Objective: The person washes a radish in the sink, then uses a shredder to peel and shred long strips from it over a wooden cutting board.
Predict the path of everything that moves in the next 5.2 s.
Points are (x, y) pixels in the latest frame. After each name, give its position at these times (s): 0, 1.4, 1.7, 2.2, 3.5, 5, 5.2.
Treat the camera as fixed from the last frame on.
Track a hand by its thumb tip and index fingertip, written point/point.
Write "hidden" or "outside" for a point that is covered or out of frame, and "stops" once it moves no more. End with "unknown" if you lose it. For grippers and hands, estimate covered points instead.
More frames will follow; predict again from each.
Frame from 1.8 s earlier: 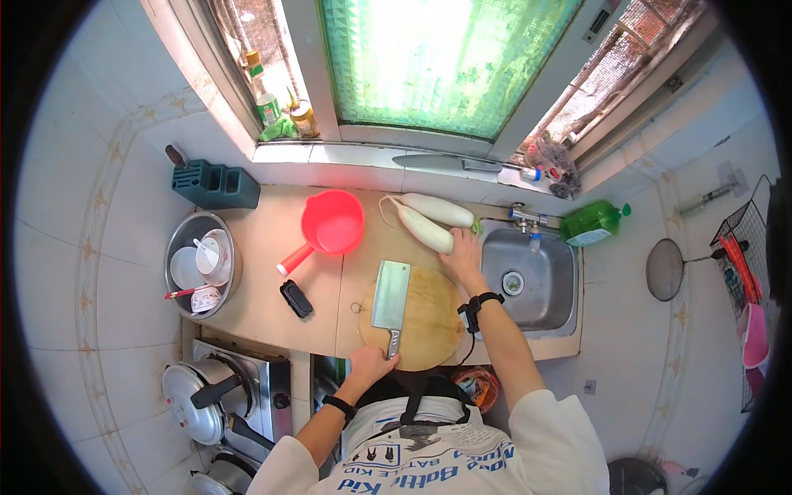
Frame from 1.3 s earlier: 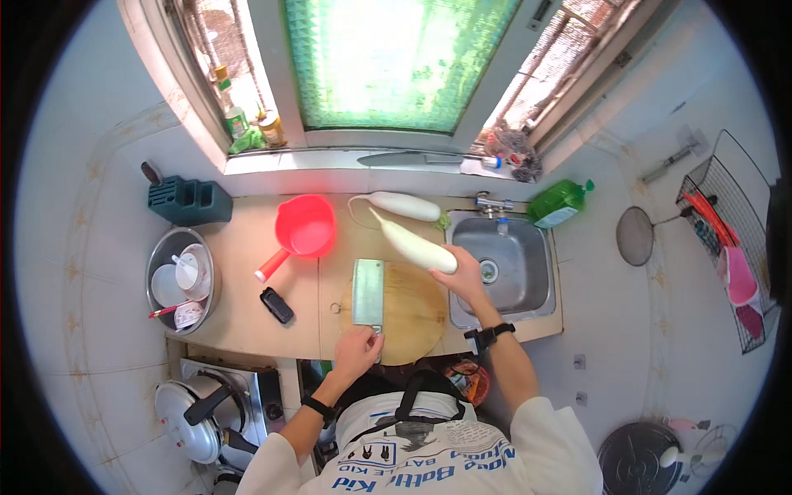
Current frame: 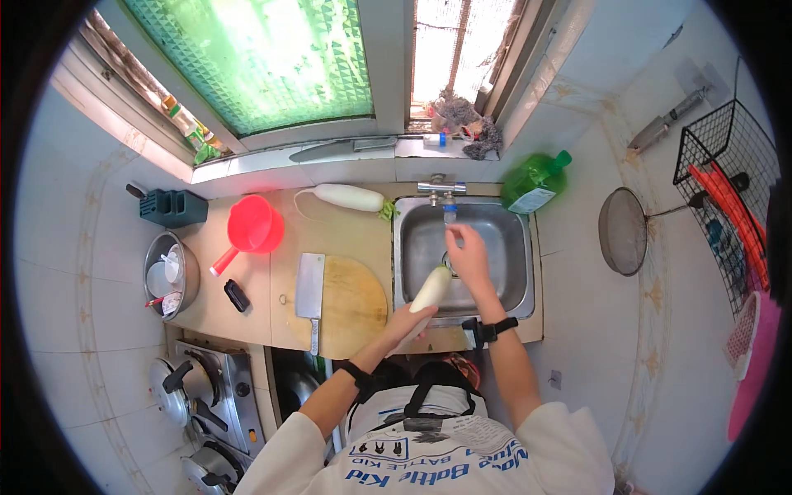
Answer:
white radish: (429, 295) (431, 243) (429, 247) (411, 247) (458, 250) (394, 248) (393, 242)
left hand: (435, 311)/(429, 314) (414, 237)/(435, 256) (420, 240)/(419, 244) (404, 239)/(403, 243) (434, 230)/(439, 235) (381, 242)/(382, 237) (397, 235)/(396, 229)
right hand: (448, 235)/(451, 230) (442, 244)/(445, 243) (437, 223)/(432, 228) (418, 223)/(415, 227) (494, 242)/(487, 244) (428, 223)/(419, 227) (415, 221)/(410, 225)

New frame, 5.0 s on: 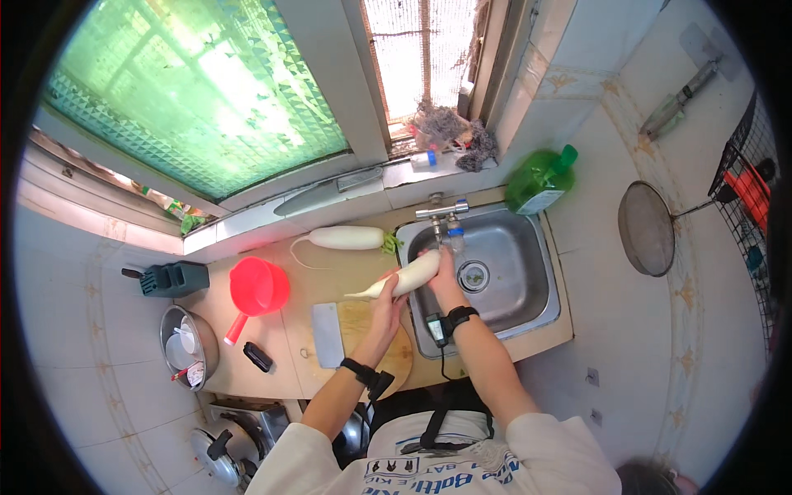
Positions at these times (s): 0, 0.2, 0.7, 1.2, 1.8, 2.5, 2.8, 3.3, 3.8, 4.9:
white radish: (407, 276) (405, 271) (419, 269) (418, 267) (408, 272) (413, 272) (417, 269) (442, 262) (451, 263) (436, 289)
left hand: (393, 277)/(393, 270) (407, 267)/(405, 258) (414, 272)/(409, 262) (424, 269)/(416, 256) (394, 275)/(393, 264) (396, 272)/(393, 266) (400, 267)/(398, 262) (419, 253)/(431, 252) (428, 254)/(443, 253) (399, 287)/(416, 286)
right hand: (438, 241)/(429, 246) (424, 244)/(419, 248) (448, 233)/(443, 238) (435, 239)/(431, 241) (442, 240)/(431, 242) (449, 241)/(441, 241) (467, 260)/(478, 257) (427, 199)/(427, 197) (428, 209)/(435, 211) (427, 222)/(429, 209)

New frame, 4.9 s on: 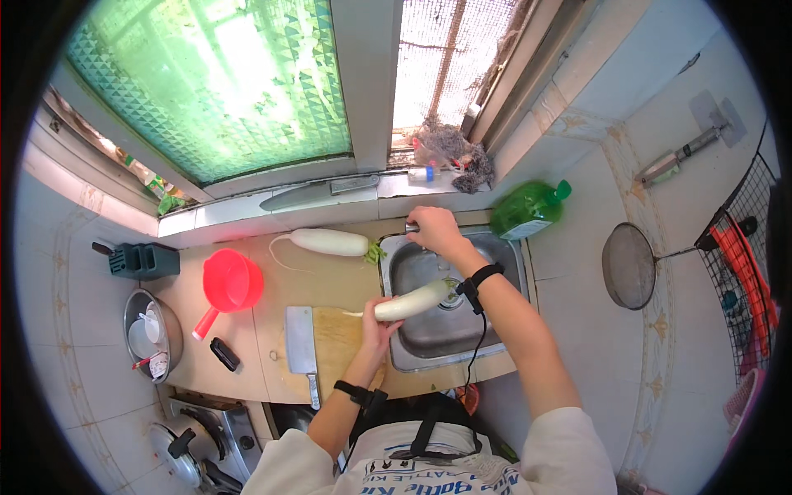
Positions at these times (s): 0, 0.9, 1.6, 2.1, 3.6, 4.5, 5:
white radish: (410, 303) (379, 356) (388, 354) (394, 359) (387, 369) (388, 382) (398, 382)
left hand: (374, 298)/(390, 298) (347, 349)/(366, 347) (339, 344)/(360, 344) (348, 354)/(368, 358) (396, 398)/(398, 371) (366, 370)/(380, 365) (369, 366)/(386, 362)
right hand: (410, 237)/(412, 223) (393, 348)/(393, 342) (432, 326)/(422, 325) (429, 325)/(429, 335) (424, 347)/(416, 347) (447, 386)/(438, 386) (456, 391)/(451, 391)

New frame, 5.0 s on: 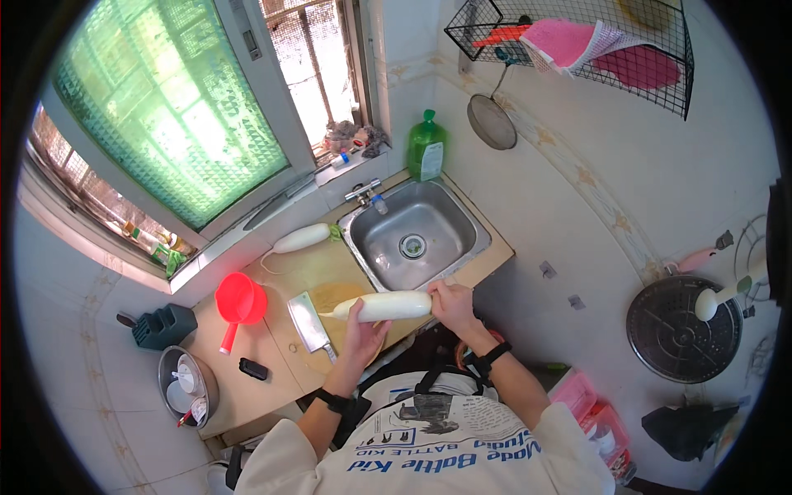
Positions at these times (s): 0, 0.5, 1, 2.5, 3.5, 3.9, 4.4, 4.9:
white radish: (389, 306) (409, 308) (412, 298) (444, 284) (427, 287) (434, 288) (443, 292) (441, 302)
left hand: (359, 301)/(375, 300) (390, 318)/(390, 303) (387, 312)/(386, 300) (415, 319)/(416, 300) (360, 286)/(388, 284) (364, 285)/(391, 283) (372, 287)/(396, 287) (395, 303)/(398, 305)
right hand: (437, 291)/(433, 292) (439, 302)/(436, 298) (442, 316)/(444, 314) (478, 315)/(475, 326) (514, 345)/(515, 346) (519, 345)/(518, 348) (517, 326)/(517, 325) (467, 310)/(461, 295)

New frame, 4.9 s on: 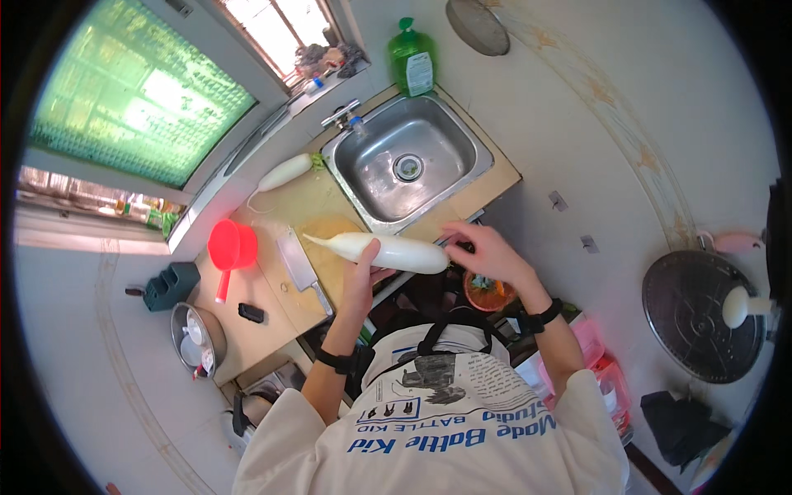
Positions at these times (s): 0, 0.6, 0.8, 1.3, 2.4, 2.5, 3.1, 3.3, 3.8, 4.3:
white radish: (391, 252) (349, 278) (330, 275) (283, 249) (241, 265) (241, 265) (241, 265) (241, 265) (281, 264) (284, 266)
steel cleaver: (299, 264) (299, 264) (299, 264) (298, 264) (298, 247) (299, 245) (326, 201) (343, 195) (340, 208) (369, 208)
left hand: (370, 240)/(379, 239) (337, 263)/(359, 257) (324, 260)/(343, 255) (314, 285)/(319, 291) (334, 297)/(334, 289) (336, 295)/(336, 286) (358, 248)/(358, 241) (364, 253)/(357, 245) (345, 252)/(321, 253) (338, 271)/(320, 253)
right hand: (454, 247)/(448, 228) (400, 303)/(398, 273) (393, 296)/(391, 269) (368, 269)/(378, 252) (377, 246)/(380, 237) (380, 246)/(382, 238) (365, 233)/(366, 248) (359, 242)/(364, 248) (368, 237)/(365, 243) (395, 250)/(394, 248)

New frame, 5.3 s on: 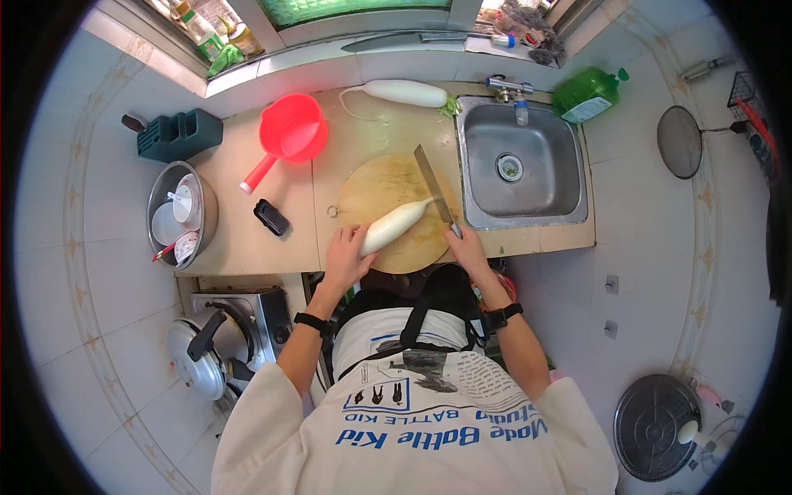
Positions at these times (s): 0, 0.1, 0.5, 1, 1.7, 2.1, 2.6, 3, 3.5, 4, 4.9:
white radish: (392, 226) (388, 223) (382, 232) (374, 228) (396, 204) (417, 225) (417, 222) (417, 220) (420, 210) (422, 205) (394, 204)
steel cleaver: (434, 188) (434, 189) (435, 193) (434, 197) (456, 210) (460, 212) (428, 200) (430, 204) (430, 214) (423, 209) (422, 202)
left hand: (374, 256)/(367, 227) (368, 248)/(364, 220) (368, 254)/(360, 226) (368, 243)/(355, 215) (396, 189)/(388, 172) (424, 227)/(418, 203) (415, 228)/(406, 206) (418, 231)/(414, 207) (419, 237)/(421, 218) stops
right hand: (446, 232)/(449, 239) (446, 232)/(450, 238) (448, 235)/(453, 243) (447, 239)/(453, 246) (464, 254)/(464, 257) (463, 258)/(466, 260) (438, 241)/(446, 253) (441, 243)/(449, 255) (442, 252)/(446, 262) (440, 248)/(445, 259) (436, 237)/(440, 244)

